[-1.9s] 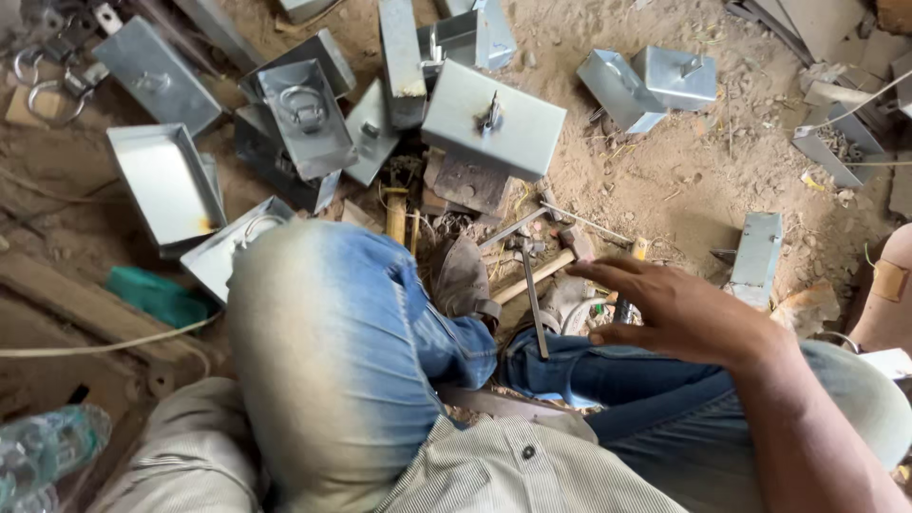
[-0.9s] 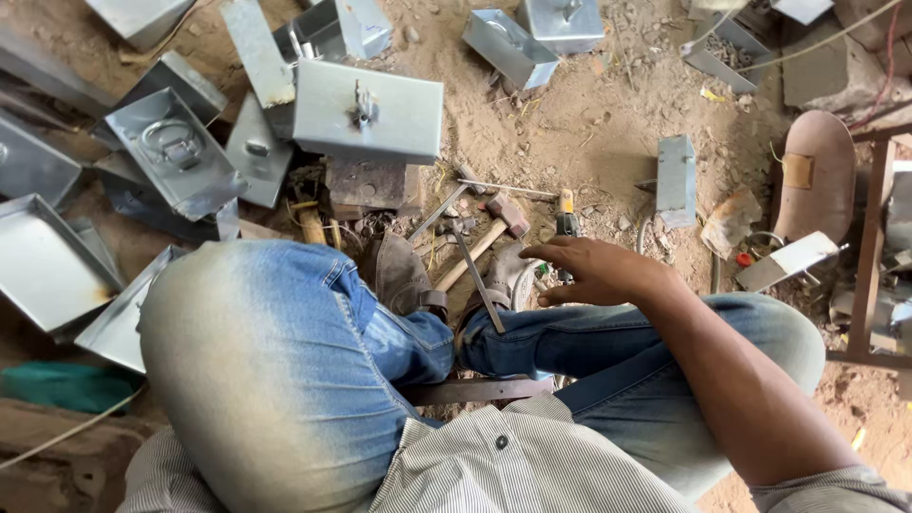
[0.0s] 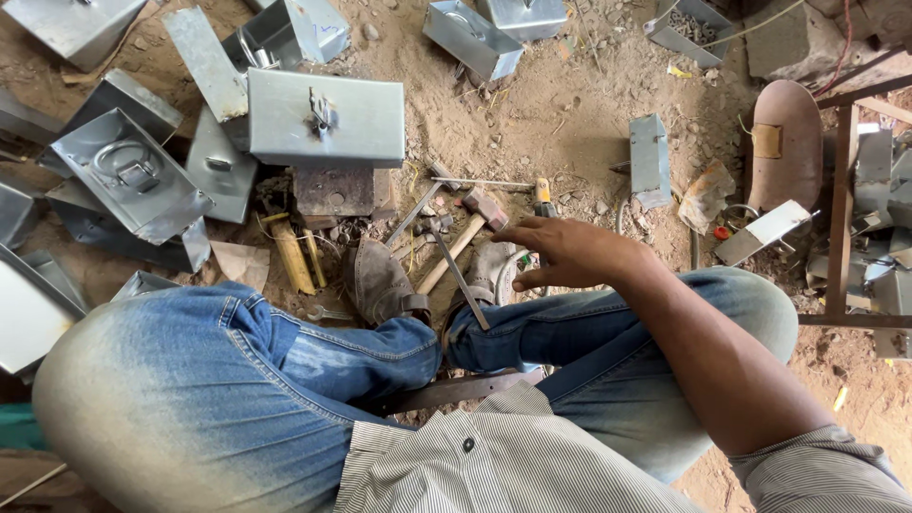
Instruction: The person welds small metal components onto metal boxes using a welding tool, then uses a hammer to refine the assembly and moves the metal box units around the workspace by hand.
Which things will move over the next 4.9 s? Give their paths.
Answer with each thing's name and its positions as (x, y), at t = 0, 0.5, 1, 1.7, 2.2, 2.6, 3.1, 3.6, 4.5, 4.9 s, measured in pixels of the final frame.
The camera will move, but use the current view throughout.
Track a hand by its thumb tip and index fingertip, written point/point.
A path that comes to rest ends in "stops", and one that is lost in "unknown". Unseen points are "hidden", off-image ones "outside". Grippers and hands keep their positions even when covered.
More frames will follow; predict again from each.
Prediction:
yellow and black welding electrode holder: (544, 205) (544, 205) (544, 205) (553, 193) (581, 180) (686, 39) (706, 25) (624, 58) (471, 160) (446, 161)
small metal tab with a hole: hidden hidden (110, 158) (229, 98) (265, 111) (299, 113) (307, 122) (300, 120) (313, 128) (317, 129)
left hand: (247, 231)/(242, 231) (192, 241)/(186, 238) (121, 171)/(116, 145) (226, 118)/(221, 108) (255, 124)/(250, 110) (293, 127)/(286, 120) (304, 131)/(295, 128) (296, 130)/(284, 130) (309, 135)/(292, 145) (310, 138)/(291, 150)
right hand: (516, 290)/(494, 235) (529, 286)/(494, 234) (542, 260)/(522, 209) (544, 213)/(559, 228) (593, 167)/(591, 178) (727, 34)/(693, 55) (764, 44)/(687, 50) (580, 161)/(592, 100) (467, 240)/(494, 179) (446, 238)/(474, 180)

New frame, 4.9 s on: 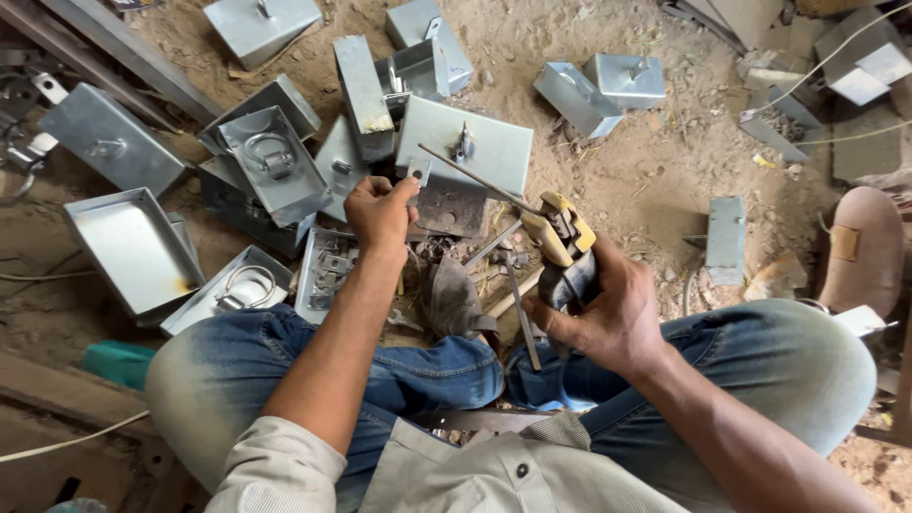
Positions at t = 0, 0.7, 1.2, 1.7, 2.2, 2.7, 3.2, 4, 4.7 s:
yellow and black welding electrode holder: (566, 256) (555, 251) (553, 257) (550, 258) (558, 256) (553, 255) (551, 256) (574, 255) (569, 291)
left hand: (409, 179)/(391, 187) (408, 181)/(388, 190) (408, 181)/(390, 191) (406, 179)/(387, 192) (405, 181)/(385, 192) (398, 191)/(386, 192) (406, 183)/(386, 199) (416, 187)/(410, 205) (565, 362)/(535, 339)
right hand: (528, 304)/(561, 255) (520, 300)/(556, 258) (522, 303)/(556, 264) (520, 306)/(555, 268) (525, 303)/(560, 258) (519, 304)/(555, 256) (519, 305)/(551, 267) (530, 298)/(563, 247) (531, 325)/(564, 290)

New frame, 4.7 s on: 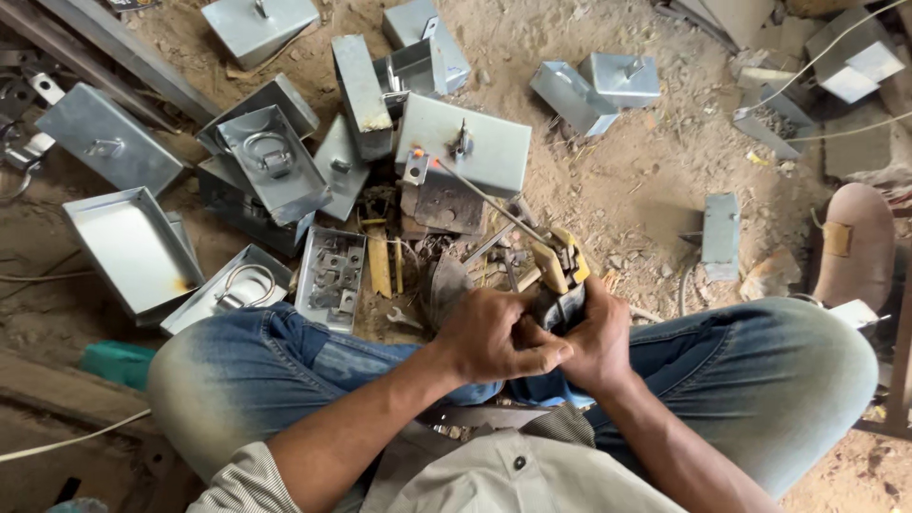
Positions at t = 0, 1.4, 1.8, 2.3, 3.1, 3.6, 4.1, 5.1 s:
yellow and black welding electrode holder: (564, 285) (552, 290) (553, 290) (552, 288) (618, 248) (557, 246) (538, 254) (538, 253)
left hand: (561, 355)/(531, 333) (555, 348)/(521, 343) (552, 349)/(527, 339) (550, 346)/(529, 337) (560, 349)/(563, 294) (544, 344)/(521, 329) (547, 336)/(517, 330) (542, 334)/(520, 324)
right hand: (527, 320)/(560, 285) (522, 328)/(548, 276) (521, 328)/(545, 276) (522, 324)/(548, 269) (562, 299)/(589, 261) (526, 289)/(557, 241) (517, 304)/(552, 260) (511, 301)/(544, 254)

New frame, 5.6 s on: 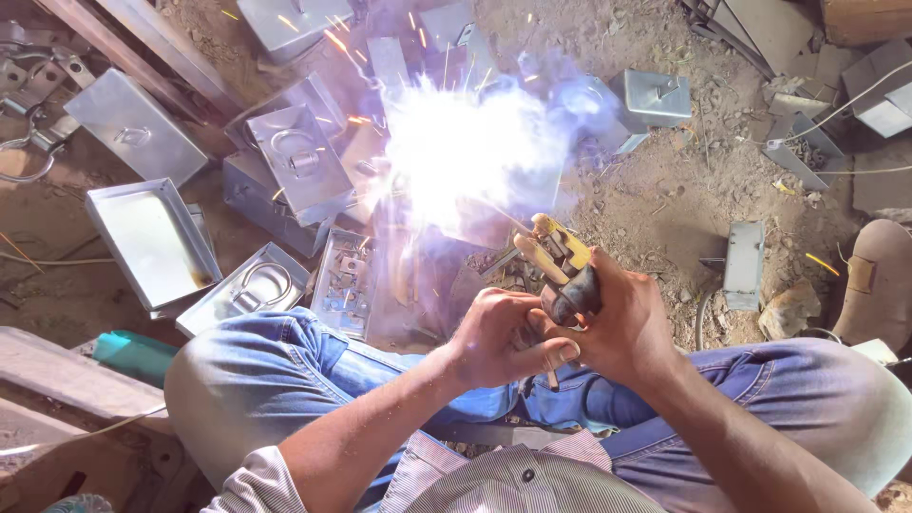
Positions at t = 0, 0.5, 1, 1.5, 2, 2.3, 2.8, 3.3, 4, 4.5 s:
yellow and black welding electrode holder: (567, 271) (578, 264) (572, 267) (572, 269) (592, 263) (588, 263) (611, 251) (736, 236) (769, 254) (757, 254)
left hand: (570, 354)/(549, 335) (574, 353)/(546, 337) (574, 356)/(545, 339) (576, 356)/(544, 341) (580, 352)/(557, 338) (580, 355)/(553, 337) (578, 351)/(569, 325) (517, 345)/(520, 301) (342, 244)/(338, 250) (338, 257)/(336, 259)
right hand: (544, 309)/(580, 292) (556, 307)/(591, 272) (542, 315)/(579, 281) (545, 314)/(574, 274) (550, 307)/(586, 257) (547, 309)/(586, 260) (561, 298)/(601, 244) (672, 269)/(712, 253) (696, 274)/(741, 264) (685, 276)/(728, 257)

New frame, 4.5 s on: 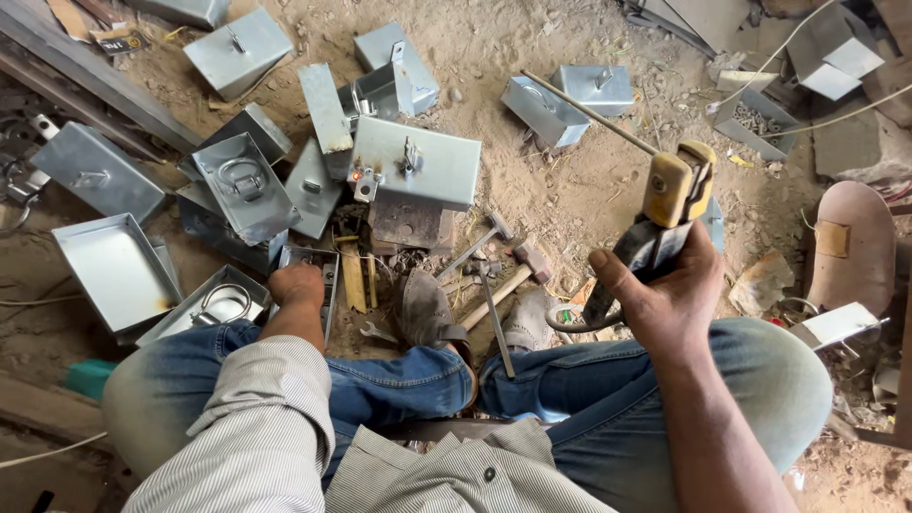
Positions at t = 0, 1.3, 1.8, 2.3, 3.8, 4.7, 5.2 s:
yellow and black welding electrode holder: (660, 228) (636, 276) (621, 287) (592, 253) (551, 279) stops
small metal tab with a hole: hidden (413, 134) (429, 139) (439, 142) stops
left hand: (305, 277)/(305, 279) (419, 130)/(432, 121) (431, 135)/(445, 124) (439, 136)/(450, 119) (470, 95)/(457, 99) (473, 82)/(453, 100) (474, 85)/(451, 99)
right hand: (596, 257)/(637, 234) (582, 303)/(617, 292) (572, 308)/(612, 285) (544, 276)/(586, 250) (510, 303)/(544, 278) stops

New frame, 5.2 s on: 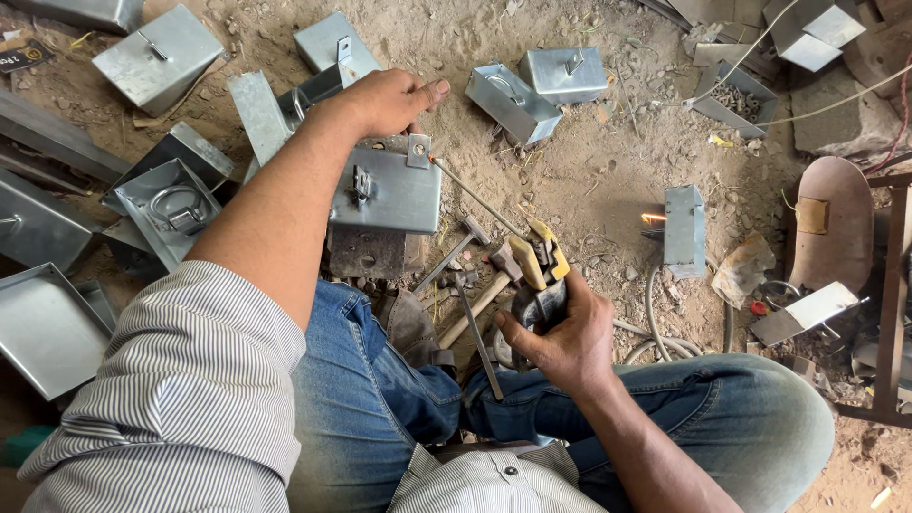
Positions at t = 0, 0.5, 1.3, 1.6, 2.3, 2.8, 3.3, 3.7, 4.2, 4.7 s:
yellow and black welding electrode holder: (542, 284) (547, 284) (568, 282) (546, 289) (541, 286) (544, 290) (543, 286) (539, 288) (540, 288) (550, 292)
right hand: (503, 314)/(532, 283) (509, 313)/(537, 284) (522, 306)/(555, 285) (506, 315)/(534, 278) (501, 318)/(533, 281) (507, 322)/(537, 282) (507, 316)/(533, 283) (498, 318)/(529, 284) (501, 320)/(528, 290) (505, 317)/(540, 293)

